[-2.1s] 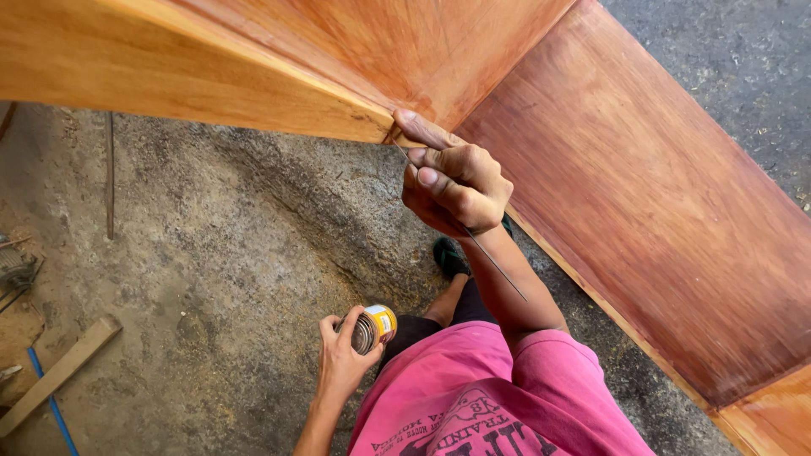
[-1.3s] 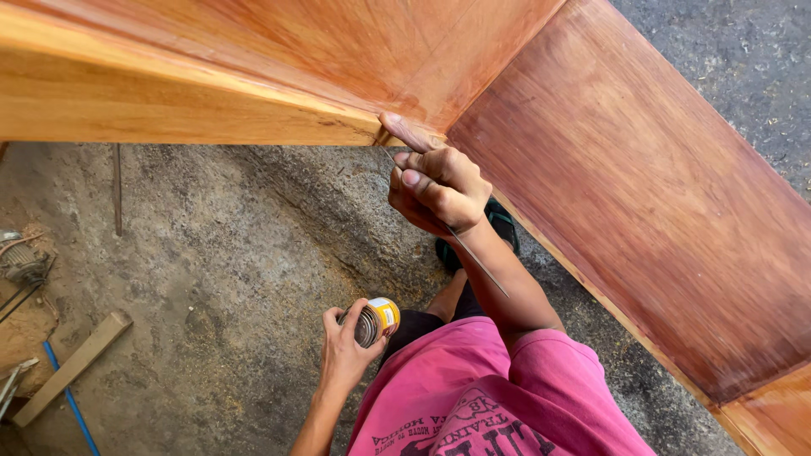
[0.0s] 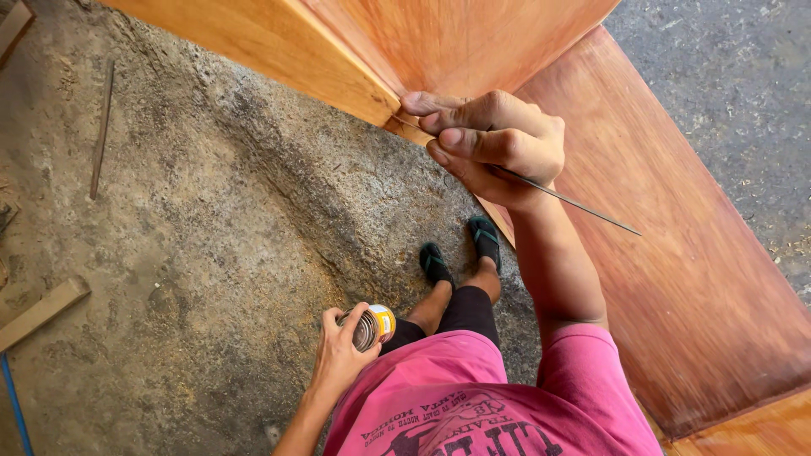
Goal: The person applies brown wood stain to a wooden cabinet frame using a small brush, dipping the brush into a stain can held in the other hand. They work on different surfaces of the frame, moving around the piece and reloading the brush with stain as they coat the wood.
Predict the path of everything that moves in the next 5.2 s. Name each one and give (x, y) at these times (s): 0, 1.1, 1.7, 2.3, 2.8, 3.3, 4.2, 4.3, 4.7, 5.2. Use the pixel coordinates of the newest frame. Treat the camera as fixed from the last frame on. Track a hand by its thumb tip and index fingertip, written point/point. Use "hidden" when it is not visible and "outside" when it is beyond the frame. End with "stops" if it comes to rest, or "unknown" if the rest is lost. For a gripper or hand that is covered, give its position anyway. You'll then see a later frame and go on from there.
thin flat metal applicator blade: (517, 176) (527, 182) (507, 168) (511, 168) (514, 174) (514, 161) (527, 155) (528, 154) (472, 190) (449, 209)
right hand: (428, 134)/(447, 133) (438, 151)/(460, 147) (422, 138)/(447, 140) (426, 140)/(452, 135) (438, 157)/(461, 146) (430, 142)/(451, 134) (429, 148)/(448, 130) (432, 149)/(452, 133) (438, 152)/(458, 150) (412, 165)/(433, 166)

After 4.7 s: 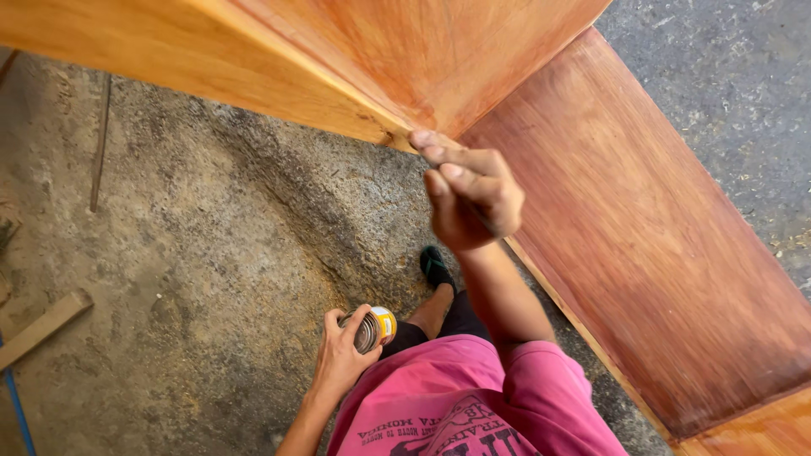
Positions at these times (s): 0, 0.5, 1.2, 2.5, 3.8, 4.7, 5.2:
thin flat metal applicator blade: (466, 200) (444, 219) (477, 217) (503, 184) (503, 177) (519, 180) (498, 162)
right hand: (431, 163)/(451, 161) (405, 176)/(426, 177) (428, 176)/(451, 178) (420, 169)/(438, 150) (420, 161)/(436, 147) (430, 166)/(451, 153) (434, 160)/(446, 144)

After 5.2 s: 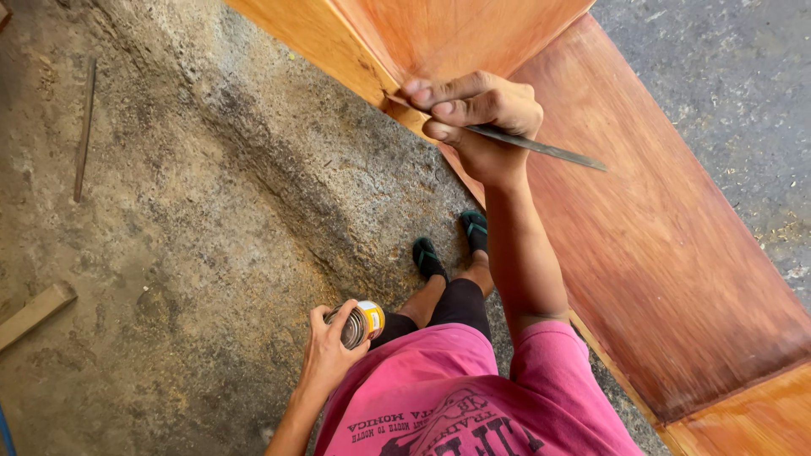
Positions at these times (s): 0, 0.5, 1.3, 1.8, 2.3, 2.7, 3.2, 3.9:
small yellow-labelled stain can: (360, 323) (358, 324) (359, 320) (357, 325) (357, 321) (359, 322) (370, 306) (347, 284)
thin flat metal applicator blade: (495, 133) (506, 92) (481, 156) (481, 153) (459, 194) (508, 209) (496, 286) (517, 212)
left hand: (367, 342)/(351, 300) (365, 344)/(350, 301) (366, 342)/(349, 298) (363, 347)/(348, 303) (364, 342)/(349, 300) (366, 344)/(351, 301) (378, 325)/(358, 282) (357, 293)/(326, 261)
right hand: (432, 130)/(444, 114) (456, 112)/(457, 92) (425, 135)/(440, 124) (433, 131)/(443, 121) (412, 130)/(432, 145) (475, 185)/(479, 172) (482, 281)/(484, 256) (535, 236)/(551, 186)

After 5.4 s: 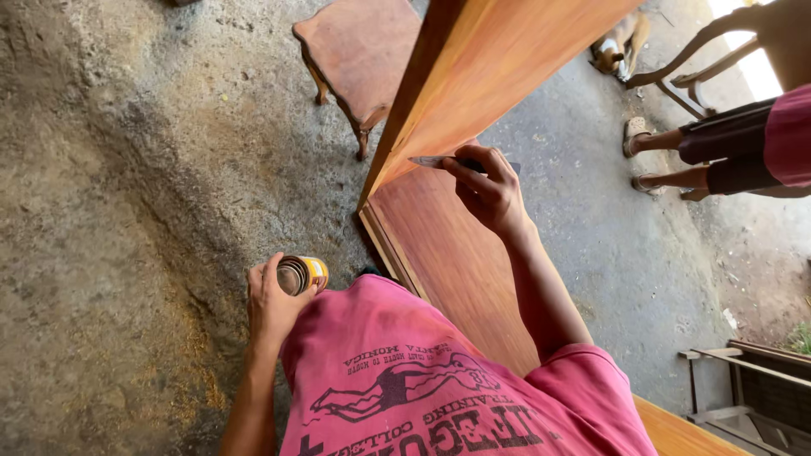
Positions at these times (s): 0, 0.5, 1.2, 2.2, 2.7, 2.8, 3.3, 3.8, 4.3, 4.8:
small yellow-labelled stain can: (302, 275) (294, 278) (299, 261) (290, 384) (220, 332) (208, 323) (267, 355) (312, 343) (298, 314) (215, 324)
thin flat metal applicator blade: (464, 165) (442, 162) (343, 267) (333, 388) (340, 450) (340, 454) outside (347, 369) (356, 357) (361, 247)
left hand: (314, 289)/(277, 253) (308, 291)/(273, 255) (301, 292)/(295, 233) (276, 346)/(305, 349) (204, 317)/(250, 324) (196, 311)/(241, 314) (260, 318)/(285, 332) (307, 307)/(324, 315) (296, 280)/(312, 291) (230, 295)/(245, 310)
right hand: (463, 173)/(448, 161) (438, 174)/(421, 162) (345, 279)/(344, 252) (315, 404)/(333, 373) outside/(348, 446) outside/(347, 454) outside (345, 386)/(351, 368) (355, 363)/(365, 355) (358, 261)/(365, 252)

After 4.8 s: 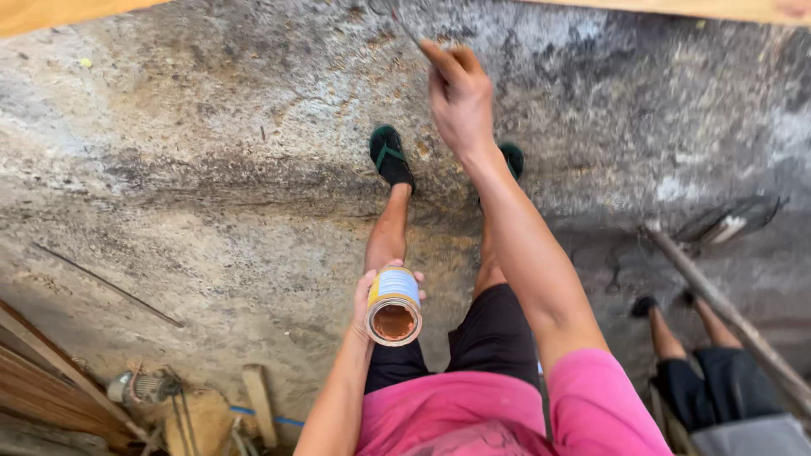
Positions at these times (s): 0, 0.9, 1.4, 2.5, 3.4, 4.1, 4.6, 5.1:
small yellow-labelled stain can: (394, 307) (377, 286) (341, 270) (335, 264) (414, 163) (445, 188) (457, 188) (499, 158)
thin flat metal applicator blade: (418, 44) (555, 60) hidden hidden (524, 188) (553, 259) (540, 258) (702, 178)
left hand: (370, 269)/(399, 260) (347, 246)/(378, 236) (312, 228)/(346, 218) (305, 220)/(339, 210) (380, 119)/(413, 119) (416, 139)/(448, 140) (433, 138)/(461, 136) (484, 127)/(513, 140)
right hand: (439, 71)/(433, 46) (557, 48)/(565, 39) (545, 56)/(557, 48) (546, 52)/(541, 60) (536, 221)/(540, 190) (551, 285)/(558, 261) (546, 279)/(558, 258) (690, 191)/(708, 183)

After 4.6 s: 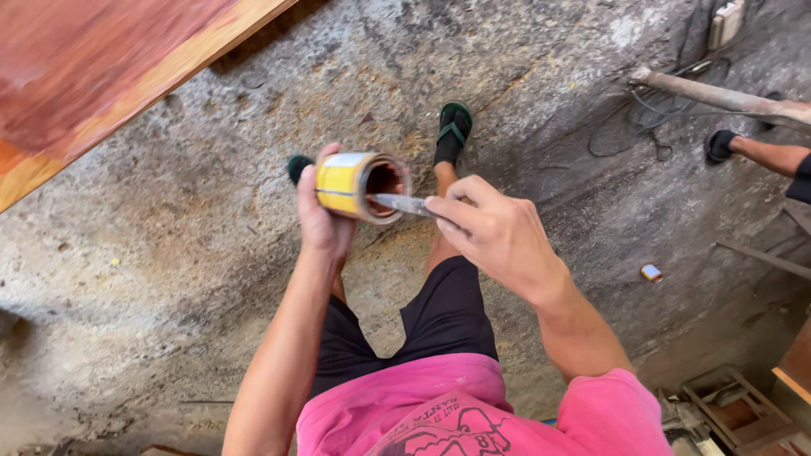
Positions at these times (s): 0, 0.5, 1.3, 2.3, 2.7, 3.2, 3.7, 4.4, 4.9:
small yellow-labelled stain can: (362, 187) (402, 133) (384, 52) (387, 41) (384, 40) (384, 41) (396, 29) (428, 38) (432, 31)
thin flat metal applicator blade: (422, 208) (572, 23) outside outside outside outside outside outside outside
left hand: (308, 166)/(338, 145) (369, 119)/(401, 111) (384, 39)/(398, 39) (388, 30)/(400, 15) (381, 25)/(398, 13) (381, 26)/(398, 13) (386, 15)/outside (418, 30)/(439, 3) (417, 28)/outside
right hand: (442, 221)/(435, 199) (572, 42)/(580, 24) outside outside outside outside outside outside outside

